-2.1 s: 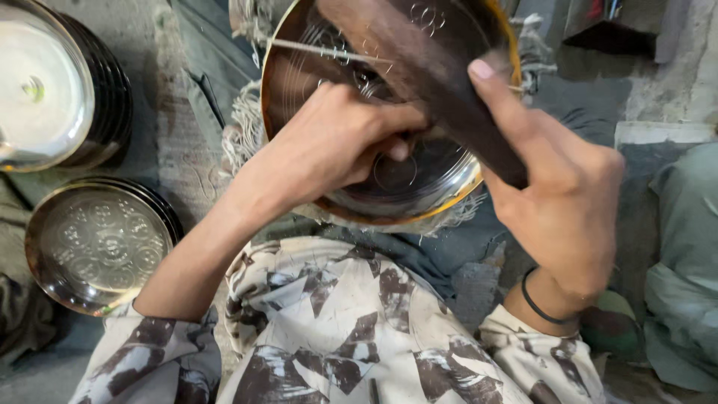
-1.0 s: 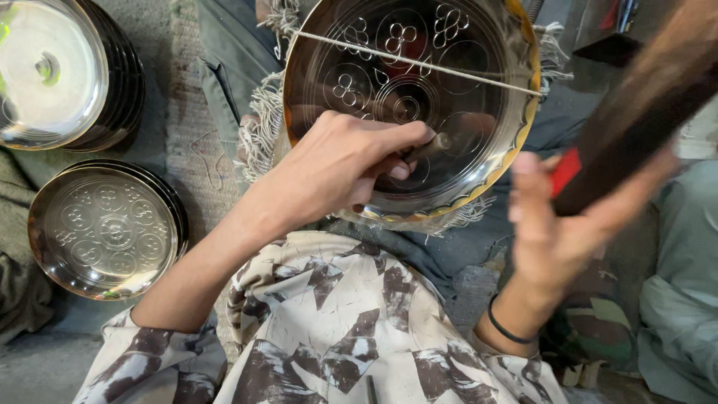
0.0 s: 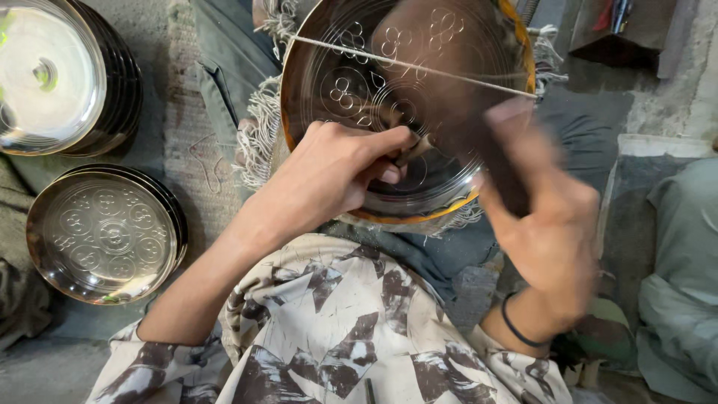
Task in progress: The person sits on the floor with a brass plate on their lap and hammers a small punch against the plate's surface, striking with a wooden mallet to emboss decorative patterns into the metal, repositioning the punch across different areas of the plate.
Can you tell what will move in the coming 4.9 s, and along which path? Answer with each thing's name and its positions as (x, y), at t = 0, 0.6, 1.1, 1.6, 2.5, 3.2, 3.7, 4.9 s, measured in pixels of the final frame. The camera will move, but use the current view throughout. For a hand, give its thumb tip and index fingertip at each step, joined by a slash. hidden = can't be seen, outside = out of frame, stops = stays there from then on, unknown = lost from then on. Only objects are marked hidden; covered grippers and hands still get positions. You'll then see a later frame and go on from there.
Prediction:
wooden mallet: (460, 112) (480, 54) (366, 118) (456, 76) (393, 87) (453, 96) (474, 179) (408, 116)
small metal punch: (415, 148) (374, 138) (378, 134) (383, 131) (390, 141) (410, 144) (424, 182) (376, 152)
left hand: (388, 172)/(404, 146) (362, 169)/(367, 138) (360, 165)/(359, 147) (374, 154)/(379, 136) (374, 170)/(381, 145) (383, 174)/(403, 147) (376, 198)/(438, 170) (376, 167)/(369, 159)
right hand: (465, 179)/(521, 97) (460, 120)/(462, 61) (483, 162)/(403, 105) (483, 133)/(539, 28) (452, 134)/(448, 49) (481, 172)/(492, 97) (478, 221)/(526, 184) (482, 139)/(443, 59)

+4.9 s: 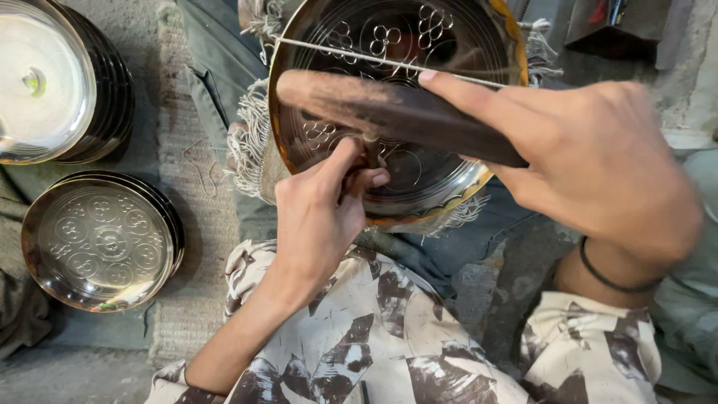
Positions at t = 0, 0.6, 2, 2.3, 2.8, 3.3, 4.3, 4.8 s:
wooden mallet: (402, 116) (523, 106) (561, 209) (619, 177) (641, 145) (462, 144) (572, 163) (461, 145)
small metal punch: (371, 153) (425, 150) (438, 202) (436, 187) (426, 163) (418, 165) (439, 170) (412, 155)
left hand: (371, 167)/(364, 159) (385, 181)/(422, 144) (400, 197)/(454, 194) (387, 199)/(450, 172) (390, 188)/(417, 150) (379, 186)/(416, 151) (384, 181)/(441, 157) (390, 170)/(419, 133)
right hand: (478, 136)/(435, 57) (506, 188)/(529, 124) (481, 231)/(553, 212) (501, 223)/(546, 186) (523, 206)/(639, 170) (478, 198)/(542, 133) (479, 217)/(531, 182) (494, 188)/(525, 130)

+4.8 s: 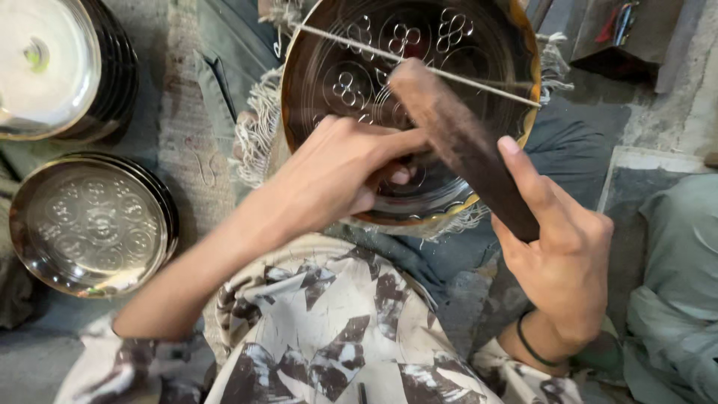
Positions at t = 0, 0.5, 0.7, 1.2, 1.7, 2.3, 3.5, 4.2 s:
wooden mallet: (466, 151) (489, 79) (466, 64) (364, 90) (400, 109) (583, 137) (507, 168) (438, 125)
small metal punch: (417, 158) (368, 138) (362, 139) (362, 144) (384, 151) (431, 172) (419, 167) (385, 148)
left hand: (394, 172)/(425, 136) (370, 159)/(366, 135) (367, 161)/(361, 128) (367, 161)/(362, 142) (369, 169)/(388, 135) (385, 188)/(433, 160) (364, 176)/(422, 160) (358, 162)/(390, 134)
right hand: (495, 197)/(531, 141) (466, 158)/(545, 75) (499, 120)/(535, 59) (458, 127)/(412, 46) (480, 159)/(447, 83) (492, 194)/(579, 147) (473, 223)/(546, 185) (478, 173)/(497, 102)

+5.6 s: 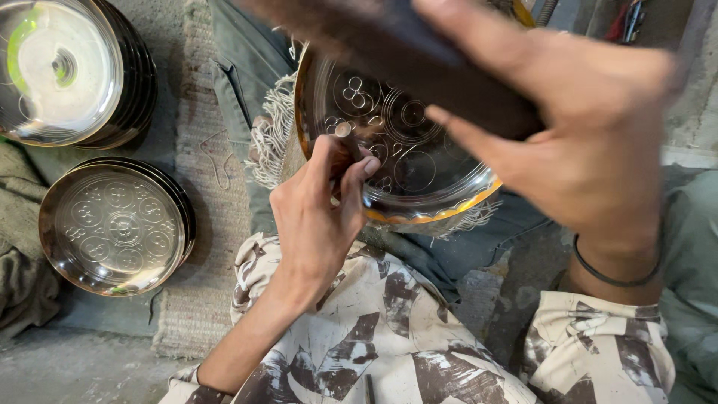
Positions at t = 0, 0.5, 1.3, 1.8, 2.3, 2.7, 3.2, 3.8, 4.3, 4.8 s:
wooden mallet: (404, 50) (361, 84) (532, 170) (508, 166) (476, 154) (429, 114) (406, 110) (472, 60) (420, 74) (640, 123)
small metal punch: (349, 144) (372, 139) (431, 152) (442, 177) (430, 164) (400, 143) (368, 141) (362, 139) (394, 136) (427, 140)
left hand: (365, 157)/(349, 153) (371, 161)/(368, 149) (402, 173)/(445, 141) (389, 179)/(450, 163) (393, 176)/(444, 145) (382, 166)/(397, 140) (372, 159)/(365, 139) (370, 155)/(361, 131) (375, 166)/(390, 135) (407, 163)/(437, 124)
right hand: (452, 136)/(432, 39) (462, 146)/(396, 60) (478, 233)/(544, 195) (489, 219)/(552, 183) (509, 198)/(540, 154) (488, 161)/(483, 92) (472, 155)/(437, 76) (480, 122)/(478, 37) (475, 151)/(439, 72) (534, 201)/(640, 160)

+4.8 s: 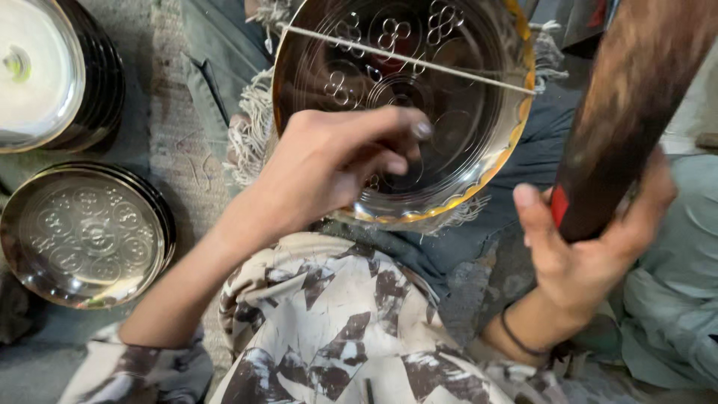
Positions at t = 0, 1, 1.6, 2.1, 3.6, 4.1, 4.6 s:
wooden mallet: (623, 112) (597, 117) (435, 78) (402, 71) (368, 106) (377, 98) (381, 93)
small metal punch: (413, 135) (434, 155) (389, 127) (367, 126) (364, 143) (374, 139) (385, 144)
left hand: (393, 158)/(422, 118) (385, 169)/(437, 144) (366, 156)/(380, 129) (365, 148)/(361, 132) (359, 150)/(365, 126) (365, 156)/(373, 132) (373, 159)/(394, 135)
right hand: (521, 193)/(623, 149) (508, 189)/(559, 148) (487, 152)/(453, 81) (447, 136)/(448, 42) (491, 142)/(441, 72) (457, 120)/(401, 41) (460, 140)/(434, 61)

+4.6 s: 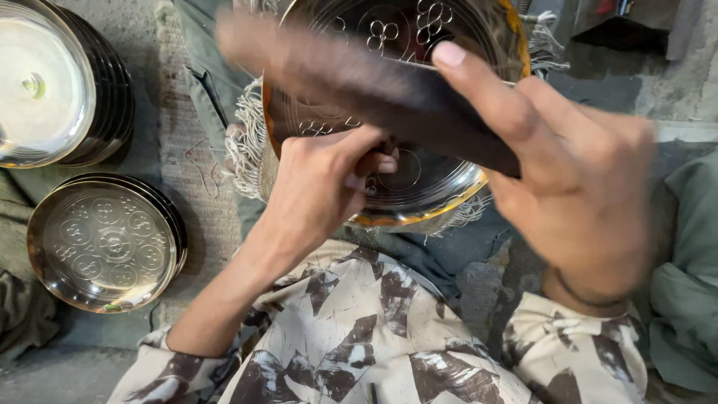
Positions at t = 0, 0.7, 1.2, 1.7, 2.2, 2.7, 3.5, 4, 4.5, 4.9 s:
wooden mallet: (376, 95) (515, 132) (620, 118) (591, 115) (587, 70) (595, 53) (608, 73) (582, 102) stops
small metal punch: (387, 146) (361, 162) (358, 136) (356, 113) (353, 93) (340, 73) (402, 117) (413, 140) (416, 138) (433, 154)
left hand: (376, 161)/(395, 137) (382, 188)/(392, 165) outside outside (361, 119)/(355, 75) (341, 92)/(346, 63) (388, 139)/(408, 108) (391, 168)/(414, 135) (391, 168)/(417, 128) (391, 171)/(433, 147)
right hand: (461, 139)/(425, 61) (499, 186)/(555, 143) (515, 186)/(573, 175) (503, 181)/(562, 159) (502, 132)/(545, 130) (516, 108)/(575, 90) (527, 121)/(562, 113) (498, 169)/(532, 157) (491, 174)/(524, 166) (491, 184)/(528, 171)

